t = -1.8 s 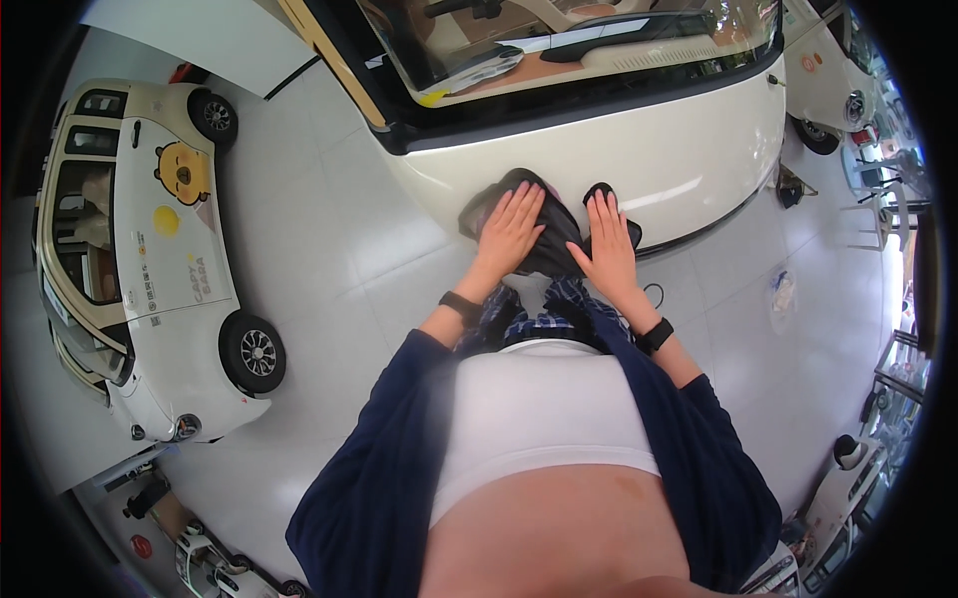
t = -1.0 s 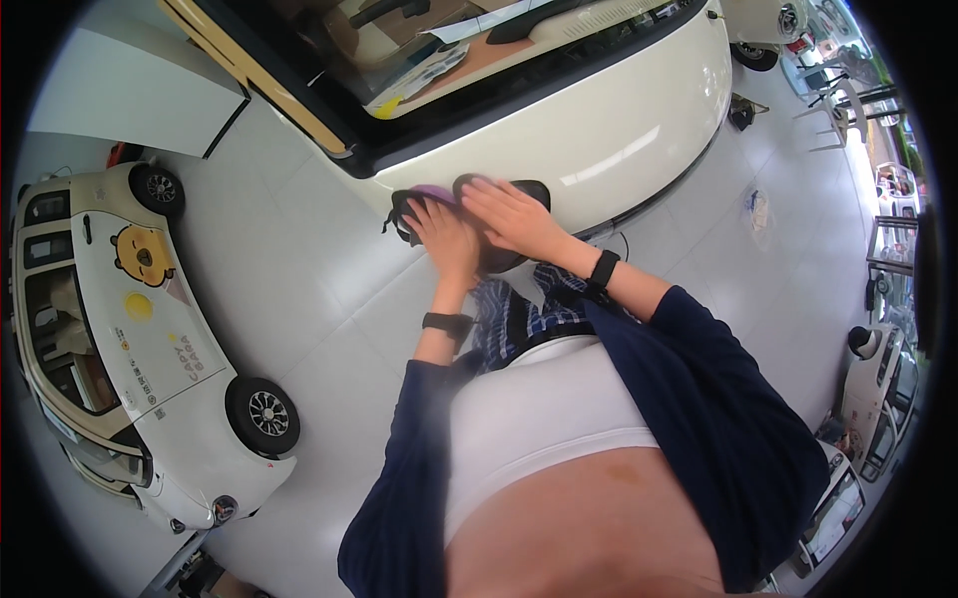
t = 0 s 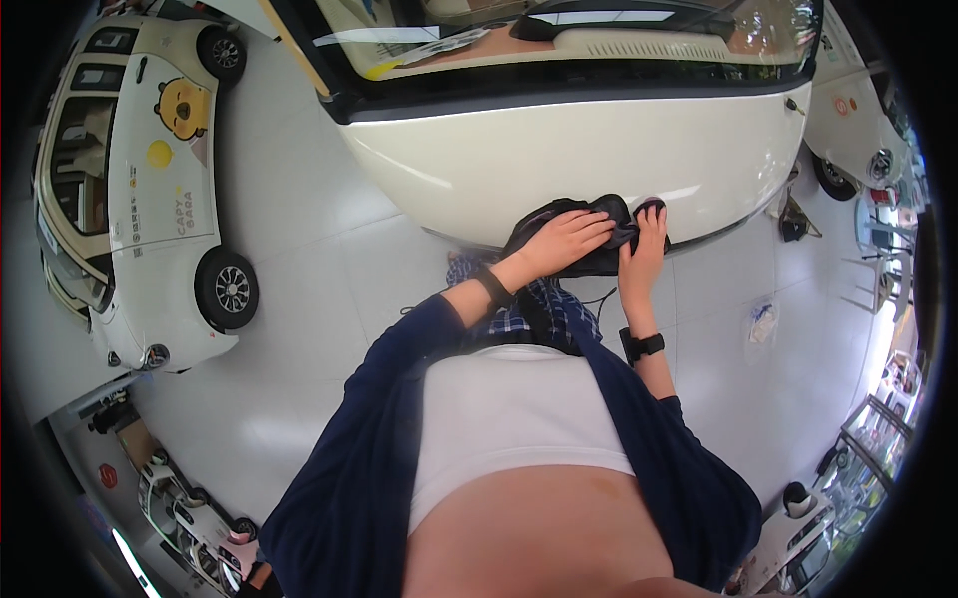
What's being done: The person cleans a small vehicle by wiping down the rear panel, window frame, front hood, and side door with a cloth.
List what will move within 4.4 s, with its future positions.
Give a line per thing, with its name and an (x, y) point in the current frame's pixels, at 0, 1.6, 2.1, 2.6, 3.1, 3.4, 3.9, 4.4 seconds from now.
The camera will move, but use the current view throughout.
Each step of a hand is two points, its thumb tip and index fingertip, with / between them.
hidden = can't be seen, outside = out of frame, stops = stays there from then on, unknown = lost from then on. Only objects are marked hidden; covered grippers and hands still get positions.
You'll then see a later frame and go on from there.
gray and purple cleaning cloth: (584, 239) (388, 181) (347, 101) (391, 88) (399, 75) (377, 27) (378, 20) (392, 46)
left hand: (590, 246)/(609, 233) (360, 177)/(369, 162) (333, 85)/(343, 77) (405, 63)/(426, 79) (425, 68)/(437, 87) (406, 18)/(418, 25) (410, 11)/(418, 17) (423, 26)/(434, 46)
right hand: (627, 241)/(640, 213) (375, 184)/(395, 173) (338, 102)/(355, 102) (400, 74)/(414, 66) (395, 62)/(414, 47) (384, 8)/outside outside (395, 32)/(411, 12)

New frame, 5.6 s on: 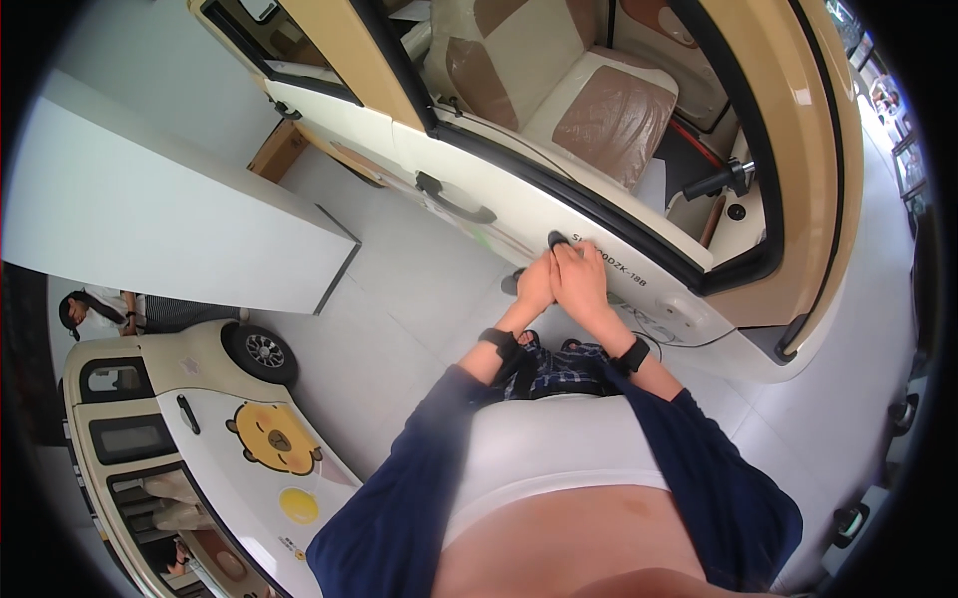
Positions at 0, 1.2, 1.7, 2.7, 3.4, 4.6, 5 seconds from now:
gray and purple cleaning cloth: (542, 262) (503, 170) (485, 178) (471, 180) (444, 166) (446, 150) (455, 190)
left hand: (559, 258)/(556, 263) (481, 127)/(482, 117) (480, 136)/(482, 129) (458, 150)/(461, 142) (438, 128)/(437, 127) (440, 105)/(437, 108) (453, 148)/(449, 151)
right hand: (552, 263)/(558, 253) (502, 121)/(523, 99) (487, 121)/(494, 106) (460, 124)/(468, 114) (451, 128)/(450, 118) (453, 115)/(461, 108) (456, 151)/(460, 145)

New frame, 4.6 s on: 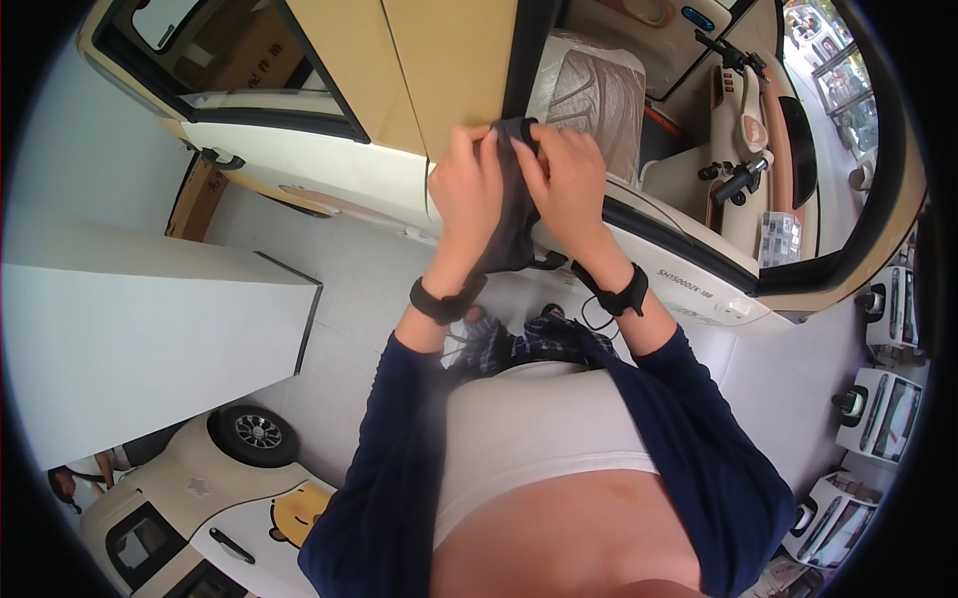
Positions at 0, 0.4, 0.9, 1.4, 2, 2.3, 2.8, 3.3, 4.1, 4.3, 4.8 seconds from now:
gray and purple cleaning cloth: (513, 197) (503, 235) (576, 189) (564, 224) (652, 253) (687, 275) (755, 288) (717, 296) (735, 293) (732, 293) (748, 293)
left hand: (491, 136)/(482, 139) (485, 181)/(478, 185) (547, 135)/(547, 129) (550, 162)/(566, 160) (658, 247)/(679, 240) (706, 267)/(720, 259) (766, 258)/(769, 249) (734, 264)/(738, 256) (755, 267)/(759, 258) (752, 266)/(755, 259) (771, 261)/(772, 255)
right hand: (518, 152)/(530, 143) (497, 187)/(502, 180) (621, 174)/(635, 162) (596, 179)/(598, 192) (690, 284)/(695, 279) (693, 307)/(696, 303) (770, 292)/(771, 300) (728, 289)/(733, 297) (740, 293)/(742, 300) (744, 283)/(746, 288) (762, 282)/(762, 286)

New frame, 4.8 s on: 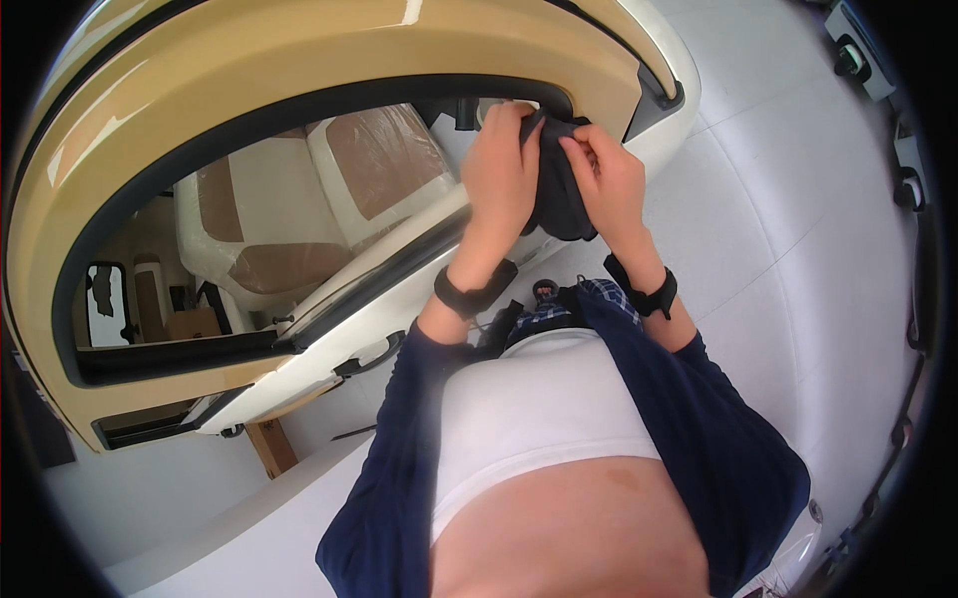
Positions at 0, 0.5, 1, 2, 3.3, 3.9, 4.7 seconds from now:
gray and purple cleaning cloth: (558, 176) (559, 210) (561, 205) (469, 291) (489, 273) (394, 323) (532, 242)
left hand: (538, 123)/(532, 115) (555, 173)/(544, 170) (547, 166)/(532, 166) (473, 319)/(458, 300) (469, 292)/(465, 286) (365, 375)/(369, 377) (496, 274)/(491, 269)
right hand: (565, 144)/(574, 144) (579, 178)/(585, 175) (577, 167)/(581, 160) (473, 271)/(474, 261) (518, 219)/(516, 214) (395, 301)/(372, 297) (560, 195)/(549, 166)

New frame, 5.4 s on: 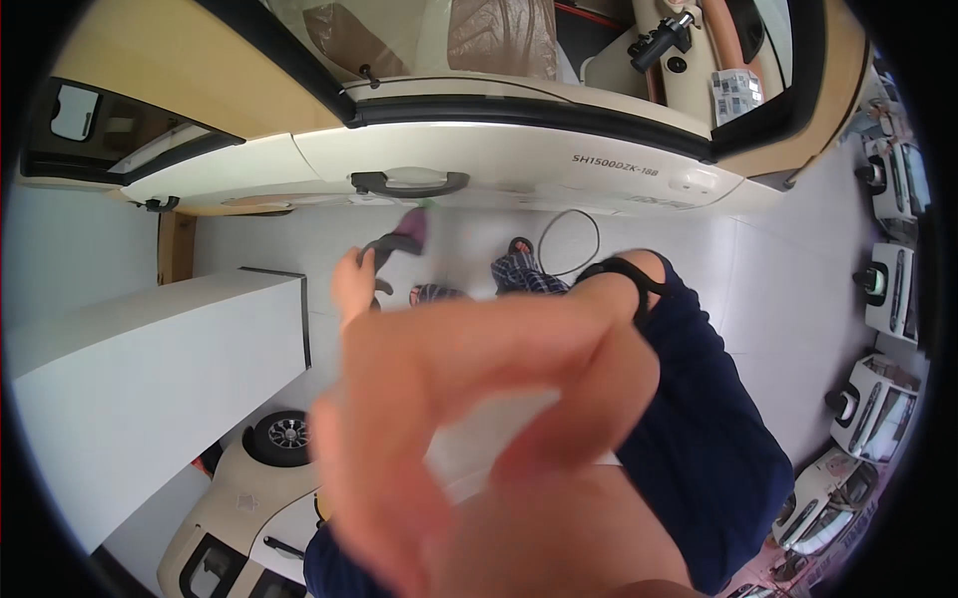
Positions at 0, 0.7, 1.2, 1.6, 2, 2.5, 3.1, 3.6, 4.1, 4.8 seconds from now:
gray and purple cleaning cloth: (395, 244) (286, 316) (206, 277) (164, 190) (236, 129) (230, 132) (261, 113) (243, 106) (135, 30) (225, 141)
left hand: (369, 251)/(364, 255) (264, 311)/(274, 320) (187, 296)/(196, 292) (171, 200)/(161, 197) (265, 128)/(263, 111) (229, 151)/(227, 134) (262, 144)/(265, 125) (249, 134)/(249, 116) (145, 68)/(126, 43) (218, 187)/(210, 165)
right hand: (522, 449)/(450, 463) (146, 492)/(154, 509) (81, 372)/(90, 406) (66, 252)/(74, 306) (245, 184)/(227, 198) (242, 171)/(265, 159) (272, 148)/(272, 130) (255, 140)/(255, 121) (154, 67)/(143, 56) (237, 184)/(237, 168)

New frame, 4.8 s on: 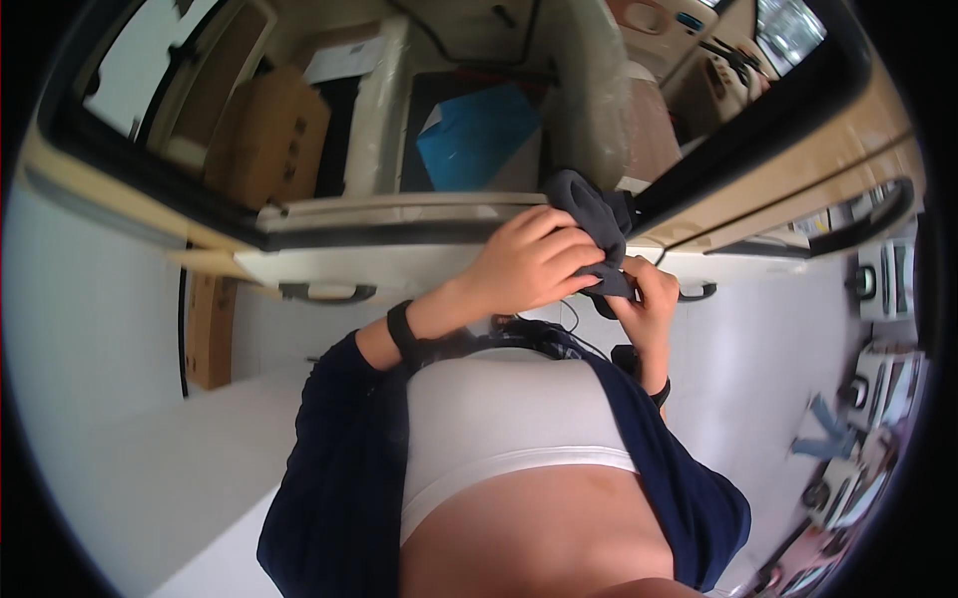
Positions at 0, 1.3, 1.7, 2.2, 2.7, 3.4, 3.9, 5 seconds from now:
gray and purple cleaning cloth: (593, 232) (360, 250) (339, 255) (306, 250) (288, 242) (310, 236) (307, 227) (259, 238)
left hand: (579, 284)/(593, 258) (379, 187)/(363, 201) (334, 217)/(325, 189) (298, 258)/(282, 241) (293, 291)/(290, 288) (323, 268)/(318, 270) (349, 263)/(340, 260) (269, 243)/(258, 236)
right hand: (596, 283)/(613, 268) (390, 223)/(399, 188) (352, 216)/(348, 195) (291, 218)/(276, 200) (272, 196)/(276, 182) (276, 206)/(288, 191) (280, 203)/(291, 189) (235, 221)/(226, 213)

